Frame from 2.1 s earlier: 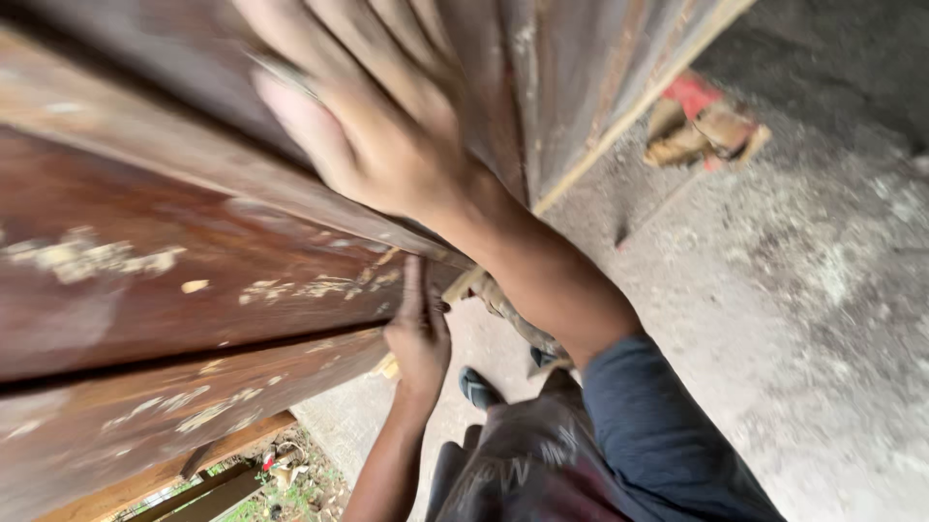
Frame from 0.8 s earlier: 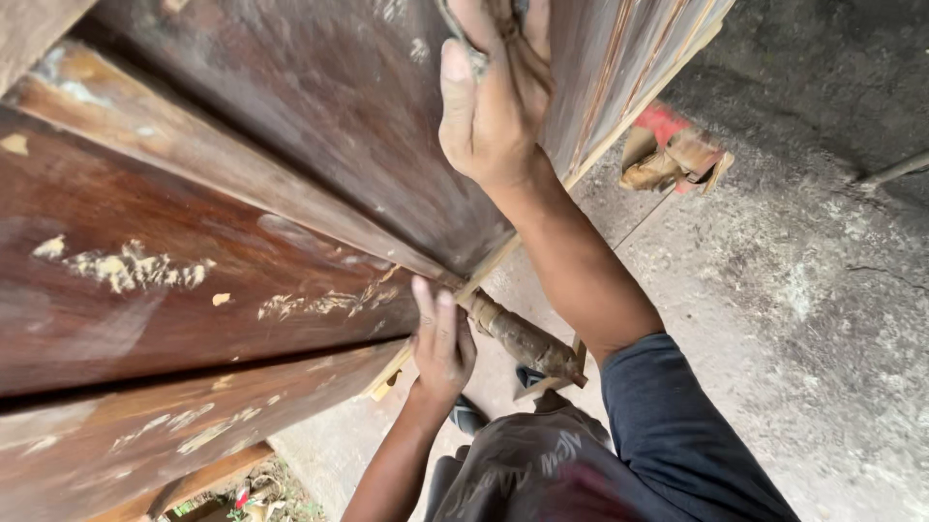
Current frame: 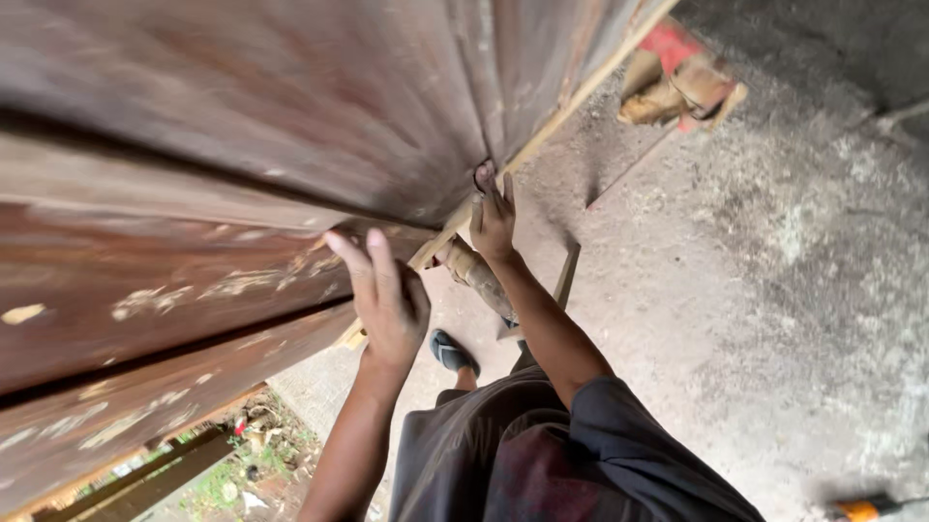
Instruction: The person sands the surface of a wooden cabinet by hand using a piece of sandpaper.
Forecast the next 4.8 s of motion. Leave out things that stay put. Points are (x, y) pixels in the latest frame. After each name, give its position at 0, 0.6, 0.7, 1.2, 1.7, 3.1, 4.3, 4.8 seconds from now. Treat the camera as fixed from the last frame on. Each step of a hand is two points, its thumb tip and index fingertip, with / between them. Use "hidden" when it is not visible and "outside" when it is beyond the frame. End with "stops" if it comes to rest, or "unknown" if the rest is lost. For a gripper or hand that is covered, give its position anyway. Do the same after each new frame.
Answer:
folded gray sandpaper: (485, 175) (482, 167) (485, 184) (483, 171) (457, 199) (646, 361) (447, 188) (463, 234)
crumpled tan and red sandpaper scrap: hidden hidden hidden hidden hidden hidden (647, 240) (686, 188)
left hand: (398, 267)/(373, 234) (394, 289)/(372, 246) (398, 288)/(368, 240) (410, 296)/(396, 244) (411, 307)/(386, 253) (640, 369)/(643, 352) (470, 184)/(437, 194) (462, 234)/(438, 242)
right hand: (481, 199)/(481, 178) (463, 175)/(469, 152) (482, 186)/(485, 169) (481, 184)/(476, 171) (464, 190)/(458, 182) (655, 356)/(635, 348) (651, 247)/(640, 240) (684, 189)/(672, 188)

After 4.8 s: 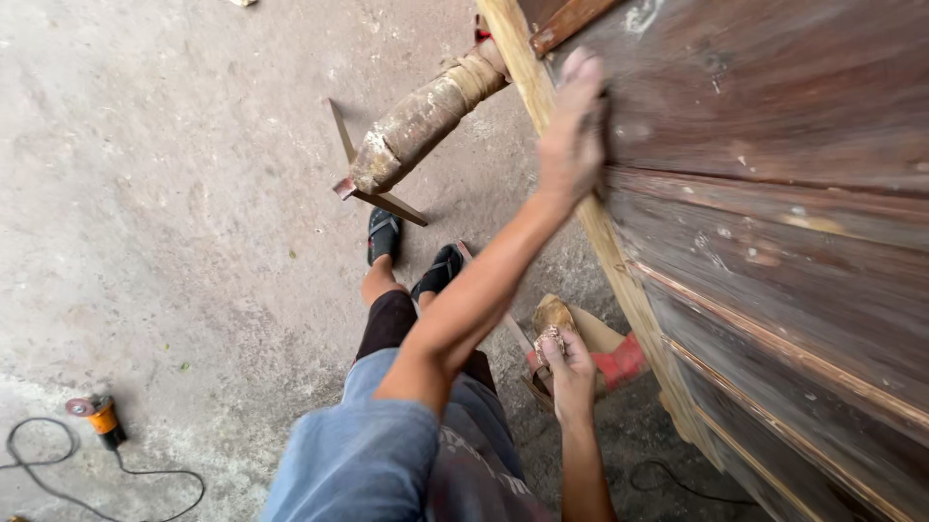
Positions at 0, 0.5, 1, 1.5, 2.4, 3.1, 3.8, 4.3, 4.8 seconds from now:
folded gray sandpaper: (597, 109) (600, 162) (612, 152) (551, 198) (616, 179) (697, 185) (763, 190) (684, 187) (554, 308)
crumpled tan and red sandpaper scrap: (550, 342) (561, 337) (557, 341) (551, 346) (548, 342) (564, 337) (591, 336) (613, 345) (564, 362)
left hand: (594, 105)/(602, 66) (601, 161)/(602, 138) (599, 171)/(613, 136) (546, 187)/(564, 168) (622, 167)/(654, 138) (690, 172)/(735, 144) (741, 186)/(804, 166) (672, 190)/(717, 160) (528, 301)/(540, 288)
right hand: (551, 342)/(550, 328) (554, 327)/(548, 322) (545, 331)/(543, 323) (547, 342)/(546, 331) (535, 333)/(535, 321) (557, 332)/(552, 332) (579, 339)/(582, 317) (606, 349)/(610, 328) (542, 370)/(559, 353)

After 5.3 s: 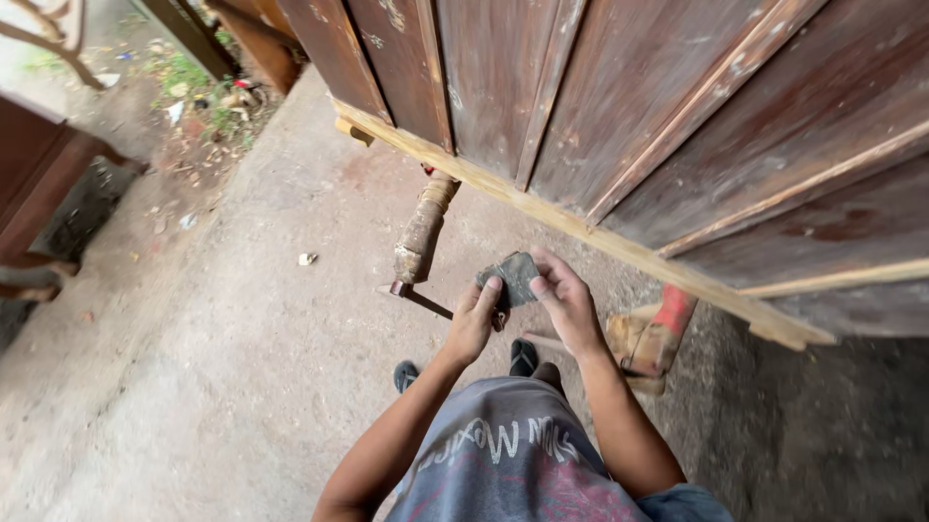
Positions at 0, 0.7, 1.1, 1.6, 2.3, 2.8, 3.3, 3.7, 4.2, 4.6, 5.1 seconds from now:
folded gray sandpaper: (511, 280) (474, 289) (486, 252) (579, 152) (598, 109) outside outside (604, 56) outside (594, 78) (444, 307)
crumpled tan and red sandpaper scrap: (498, 318) hidden hidden hidden hidden hidden hidden (430, 237) (403, 192) hidden hidden
left hand: (492, 279)/(507, 288) (456, 289)/(461, 283) (473, 244)/(474, 243) (491, 190)/(495, 169) (543, 160)/(558, 103) (543, 170)/(567, 114) (445, 221)/(443, 228) (442, 249)/(453, 236) (423, 195)/(428, 187) (424, 191)/(435, 204) (432, 291)/(443, 295)
right hand: (540, 279)/(545, 248) (460, 296)/(464, 290) (475, 259)/(478, 245) (576, 152)/(589, 141) (607, 89)/(621, 80) outside outside (601, 47)/(618, 32) outside (597, 65)/(604, 52) (449, 301)/(451, 297)

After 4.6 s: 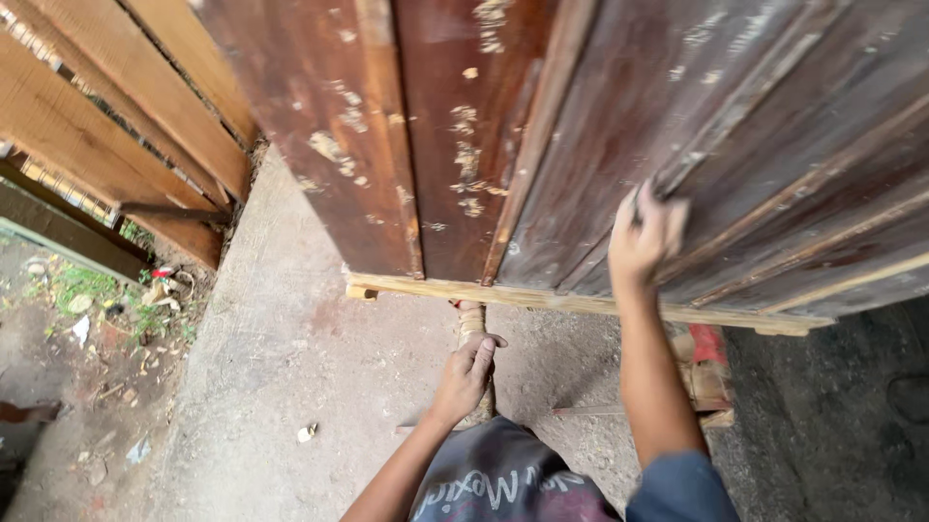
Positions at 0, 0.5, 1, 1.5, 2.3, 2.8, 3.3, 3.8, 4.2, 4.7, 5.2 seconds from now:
folded gray sandpaper: (640, 203) (555, 445) (561, 480) outside outside outside (423, 442) (447, 402) (425, 374) (446, 365) (446, 288)
crumpled tan and red sandpaper scrap: hidden hidden hidden hidden outside outside hidden hidden hidden (356, 312) (315, 192)
left hand: (490, 343)/(501, 349) (538, 435)/(542, 430) (539, 487)/(539, 490) outside outside outside (400, 440)/(390, 441) (426, 386)/(417, 388) (413, 370)/(403, 366) (375, 310)/(372, 323) (325, 197)/(330, 180)
right hand: (636, 190)/(644, 181) (558, 437)/(554, 429) outside/(625, 498) outside outside outside/(409, 502) (418, 455)/(413, 441) (452, 404)/(435, 392) (430, 388)/(443, 346) (453, 375)/(469, 337) (464, 305)/(463, 275)

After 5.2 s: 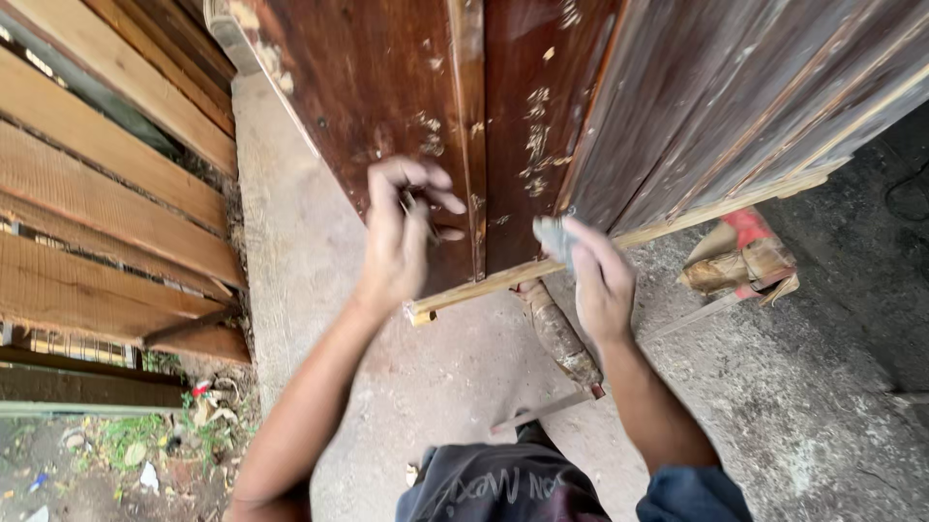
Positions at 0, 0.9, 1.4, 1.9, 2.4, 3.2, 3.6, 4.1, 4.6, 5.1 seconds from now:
folded gray sandpaper: (556, 241) outside (540, 64) outside (538, 50) (518, 224) (537, 240) (542, 252) (533, 276) (552, 191)
crumpled tan and red sandpaper scrap: (411, 202) outside (348, 0) (374, 44) outside (479, 190) (502, 211) (506, 217) (496, 252) (425, 111)
left hand: (422, 202)/(422, 183) outside outside (403, 45)/outside outside (507, 199)/(482, 133) (508, 228)/(506, 136) (514, 218)/(508, 197) (497, 257)/(477, 249) (455, 135)/(434, 84)
right hand: (579, 247)/(567, 220) (494, 67)/outside (530, 68)/(558, 25) outside (522, 66)/(532, 24) (504, 219)/(500, 185) (531, 232)/(528, 212) (535, 241)/(543, 196) (524, 259)/(518, 250) (543, 222)/(545, 162)

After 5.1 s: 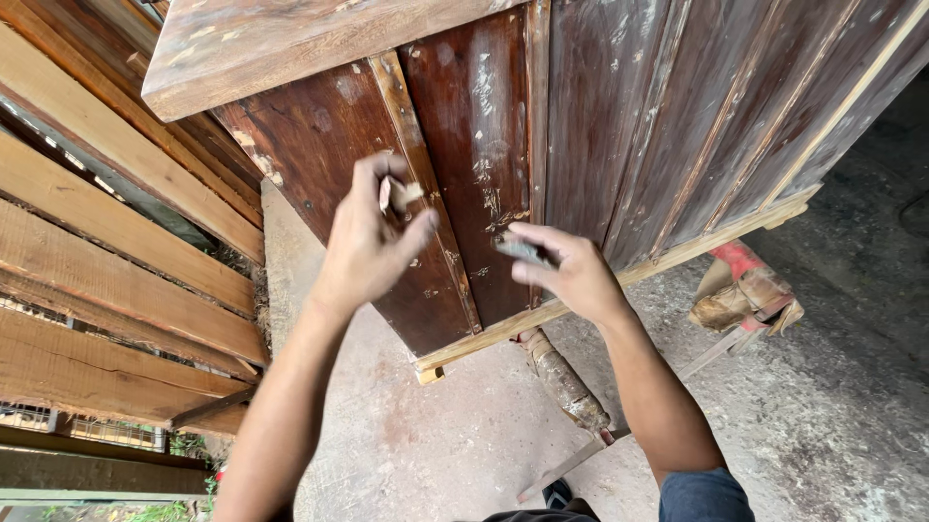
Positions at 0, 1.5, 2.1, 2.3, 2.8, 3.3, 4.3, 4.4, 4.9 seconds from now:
folded gray sandpaper: (523, 249) (532, 151) (539, 68) (536, 140) (541, 119) (556, 66) (456, 136) (454, 113) (459, 158)
crumpled tan and red sandpaper scrap: (398, 196) hidden (393, 88) (389, 93) (379, 105) (375, 105) hidden hidden hidden
left hand: (424, 212)/(403, 174) (383, 60)/(349, 1) (398, 74)/(369, 34) (395, 77)/(364, 38) (384, 82)/(348, 41) (385, 84)/(350, 48) (374, 109)/(366, 51) (376, 108)/(365, 52) (363, 95)/(357, 50)
right hand: (516, 277)/(515, 225) (518, 149)/(527, 123) (531, 104)/(539, 79) (519, 146)/(528, 123) (510, 137)/(519, 99) (544, 89)/(555, 58) (449, 149)/(454, 133) (446, 131)/(454, 120) (452, 160)/(455, 138)

